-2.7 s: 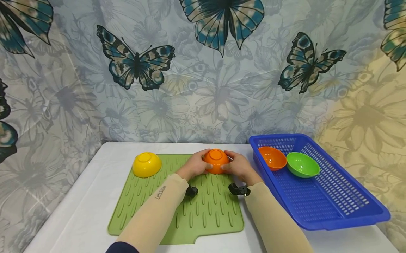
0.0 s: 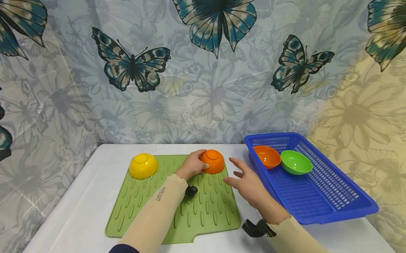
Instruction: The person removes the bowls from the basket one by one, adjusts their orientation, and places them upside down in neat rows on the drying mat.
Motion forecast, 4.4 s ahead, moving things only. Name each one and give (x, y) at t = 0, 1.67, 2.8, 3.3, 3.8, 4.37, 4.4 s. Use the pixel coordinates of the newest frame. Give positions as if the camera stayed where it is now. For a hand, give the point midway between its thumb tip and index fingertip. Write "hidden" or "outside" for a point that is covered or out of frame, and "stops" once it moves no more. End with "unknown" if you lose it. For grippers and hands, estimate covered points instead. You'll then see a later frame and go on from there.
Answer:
green plastic bowl: (296, 162) (296, 162) (296, 162) hidden hidden (288, 157) (286, 156)
right hand: (233, 167) (316, 154) (312, 168) unknown

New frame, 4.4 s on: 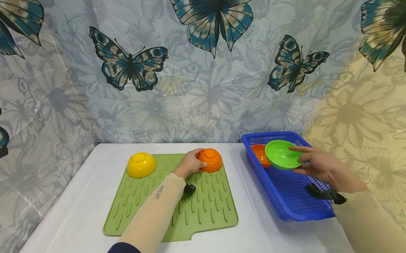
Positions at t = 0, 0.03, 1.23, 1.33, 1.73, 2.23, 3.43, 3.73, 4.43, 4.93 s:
green plastic bowl: (284, 155) (282, 155) (244, 176) (242, 178) (234, 182) (218, 177) (219, 187) (222, 191) (224, 190) (225, 189)
left hand: (211, 157) (211, 157) (236, 173) (235, 175) (230, 179) (219, 179) (217, 208) (221, 213) (220, 213) (219, 181)
right hand: (299, 156) (298, 157) (260, 174) (257, 176) (249, 179) (258, 162) (243, 176) (237, 180) (235, 181) (236, 184)

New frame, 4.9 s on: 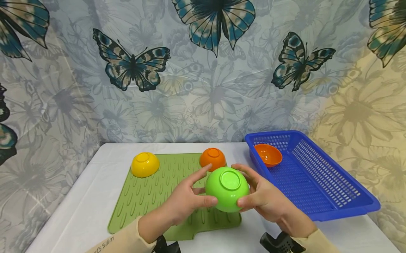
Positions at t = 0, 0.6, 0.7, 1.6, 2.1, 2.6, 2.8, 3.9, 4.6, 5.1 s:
green plastic bowl: (227, 189) (219, 194) (217, 195) (191, 187) (166, 186) (144, 197) (139, 199) (134, 202) stops
left hand: (221, 181) (217, 188) (216, 189) (189, 184) (163, 183) (140, 192) (134, 195) (130, 198) (135, 199) (135, 198)
right hand: (238, 184) (229, 193) (228, 193) (205, 185) (180, 182) (157, 191) (151, 194) (150, 197) (153, 196) (169, 186)

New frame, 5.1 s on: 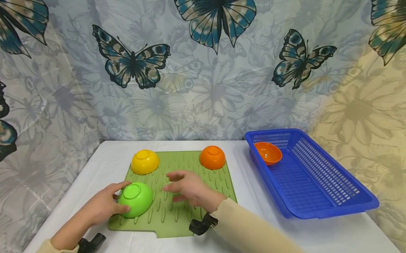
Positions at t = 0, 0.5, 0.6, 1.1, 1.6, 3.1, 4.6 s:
orange plastic bowl: (268, 153) (268, 153) (268, 153) (268, 153) (268, 153) (268, 153) (278, 148)
right hand: (169, 183) (206, 156) (222, 144) (299, 109) (298, 128) (280, 154) (292, 149)

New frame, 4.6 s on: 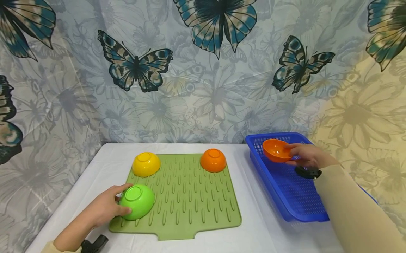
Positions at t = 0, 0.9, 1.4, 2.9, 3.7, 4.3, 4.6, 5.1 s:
orange plastic bowl: (278, 150) (273, 152) (258, 159) (217, 187) (206, 182) (218, 204) (221, 207) (225, 198)
left hand: (136, 198) (136, 198) (137, 198) (212, 187) (210, 197) (216, 230) (218, 232) (220, 223)
right hand: (292, 152) (287, 151) (272, 159) (232, 186) (243, 170) (235, 183) (231, 194) (240, 187)

